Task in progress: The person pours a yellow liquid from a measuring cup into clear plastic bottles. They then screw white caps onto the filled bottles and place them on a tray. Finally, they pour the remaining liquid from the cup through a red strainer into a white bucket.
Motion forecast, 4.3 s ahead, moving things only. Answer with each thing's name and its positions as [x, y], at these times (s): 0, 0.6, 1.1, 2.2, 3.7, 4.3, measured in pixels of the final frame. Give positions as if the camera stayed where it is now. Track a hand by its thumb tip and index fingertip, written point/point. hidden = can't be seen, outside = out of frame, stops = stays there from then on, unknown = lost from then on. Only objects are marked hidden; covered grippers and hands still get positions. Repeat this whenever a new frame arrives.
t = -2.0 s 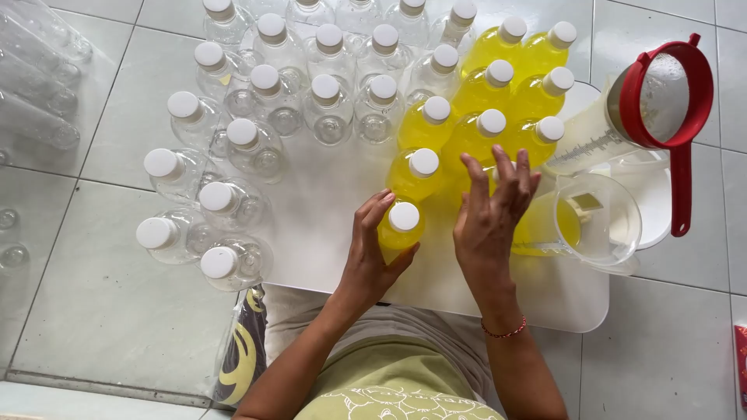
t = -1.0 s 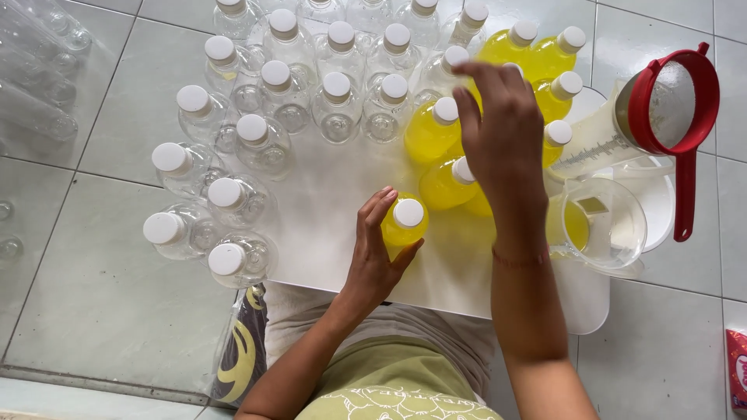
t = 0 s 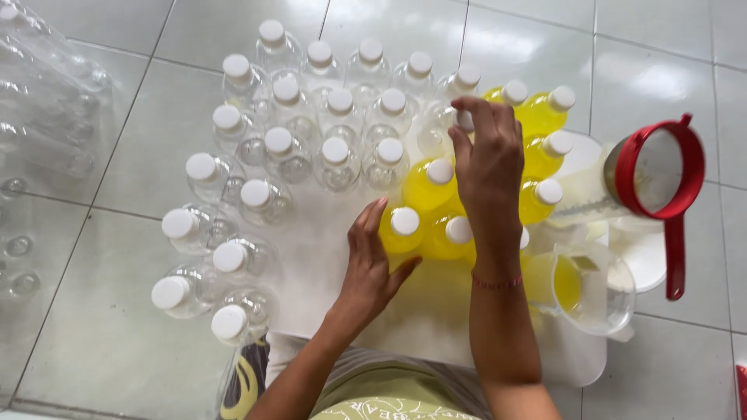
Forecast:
capped bottle of yellow liquid: [400, 230] hidden hidden [396, 226] [397, 203] [427, 162]
clear plastic bottle: [446, 128] [434, 234] [429, 216] [363, 296] [368, 270] [371, 268]
clear plastic bottle: [456, 89] [456, 89] [453, 103] [344, 231] [358, 214] [358, 214]
white bottle cap: [465, 119] [444, 227] [433, 206] [365, 288] [372, 264] [375, 262]
left hand: [420, 256]/[389, 201] [460, 262]/[425, 194] [460, 243]/[416, 178] [395, 302]/[350, 265] [402, 284]/[354, 244] [402, 284]/[355, 243]
right hand: [454, 127]/[457, 100] [448, 148]/[462, 123] [457, 111]/[460, 82] [347, 250]/[329, 206] [411, 214]/[402, 191] [438, 166]/[436, 143]

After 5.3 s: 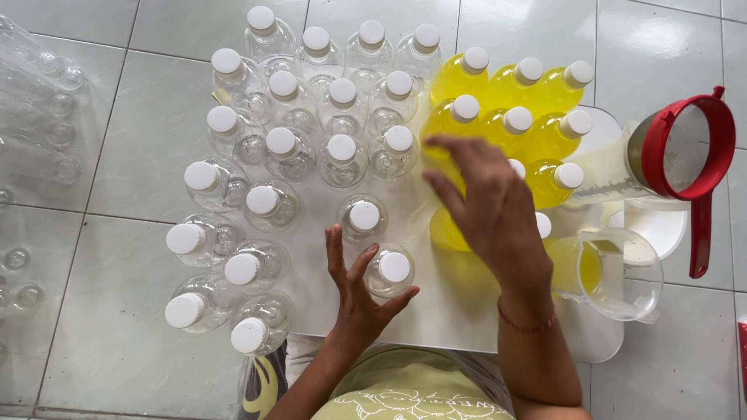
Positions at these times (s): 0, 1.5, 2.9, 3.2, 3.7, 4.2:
clear plastic bottle: [389, 271] [394, 269] [451, 268] [448, 268] [448, 268] [444, 279]
white bottle cap: [394, 267] [396, 253] [466, 258] [462, 255] [466, 251] [459, 271]
left hand: [418, 283]/[374, 250] [426, 286]/[382, 241] [398, 257]/[373, 233] [401, 261]/[395, 229] [437, 293]/[433, 244] [454, 301]/[441, 242]
right hand: [426, 176]/[433, 143] [413, 244]/[414, 208] [444, 266]/[462, 238] [443, 264]/[459, 237] [453, 270]/[466, 236] [429, 285]/[452, 256]

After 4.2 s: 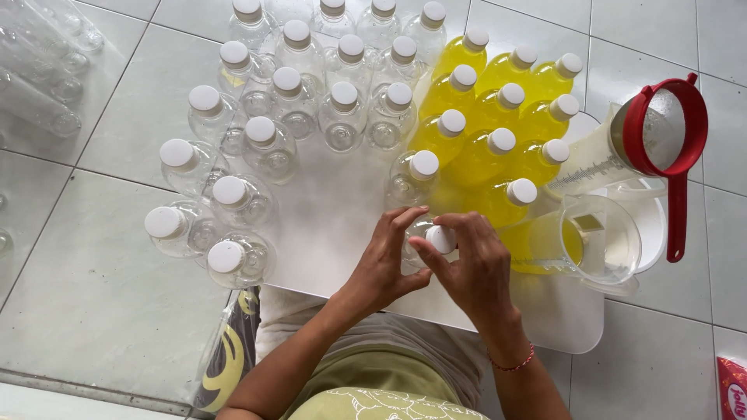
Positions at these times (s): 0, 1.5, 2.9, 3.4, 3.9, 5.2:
clear plastic bottle: [426, 243] [415, 225] [425, 246] [422, 241] [410, 234] [383, 252]
white bottle cap: [441, 238] [446, 217] [415, 204] [415, 204] [415, 204] hidden
clear measuring cup: [580, 239] [580, 239] [580, 239] [573, 232] [571, 243] [446, 219]
left hand: [435, 270]/[426, 206] [431, 252]/[406, 194] [429, 272]/[426, 214] [427, 270]/[422, 209] [426, 258]/[402, 203] [395, 283]/[381, 219]
right hand: [411, 245]/[435, 219] [436, 235]/[435, 199] [609, 286]/[650, 274] [622, 290]/[601, 280] [674, 265]/[648, 263] [502, 133]/[497, 155]

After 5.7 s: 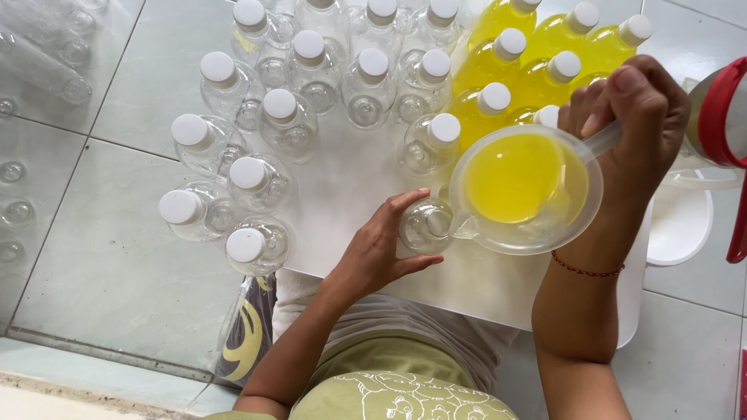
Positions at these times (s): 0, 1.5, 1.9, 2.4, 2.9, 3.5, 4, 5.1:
clear measuring cup: [523, 189] [506, 177] stops
left hand: [436, 259]/[423, 192] [440, 271]/[438, 200] [441, 269]/[438, 197] [441, 270]/[439, 198] [440, 267]/[436, 199] [442, 264]/[433, 195] stops
right hand: [628, 78]/[608, 105] [578, 71]/[560, 88] [574, 76]/[557, 102] [581, 75]/[566, 103] [580, 75]/[563, 104] [580, 74]/[563, 103] stops

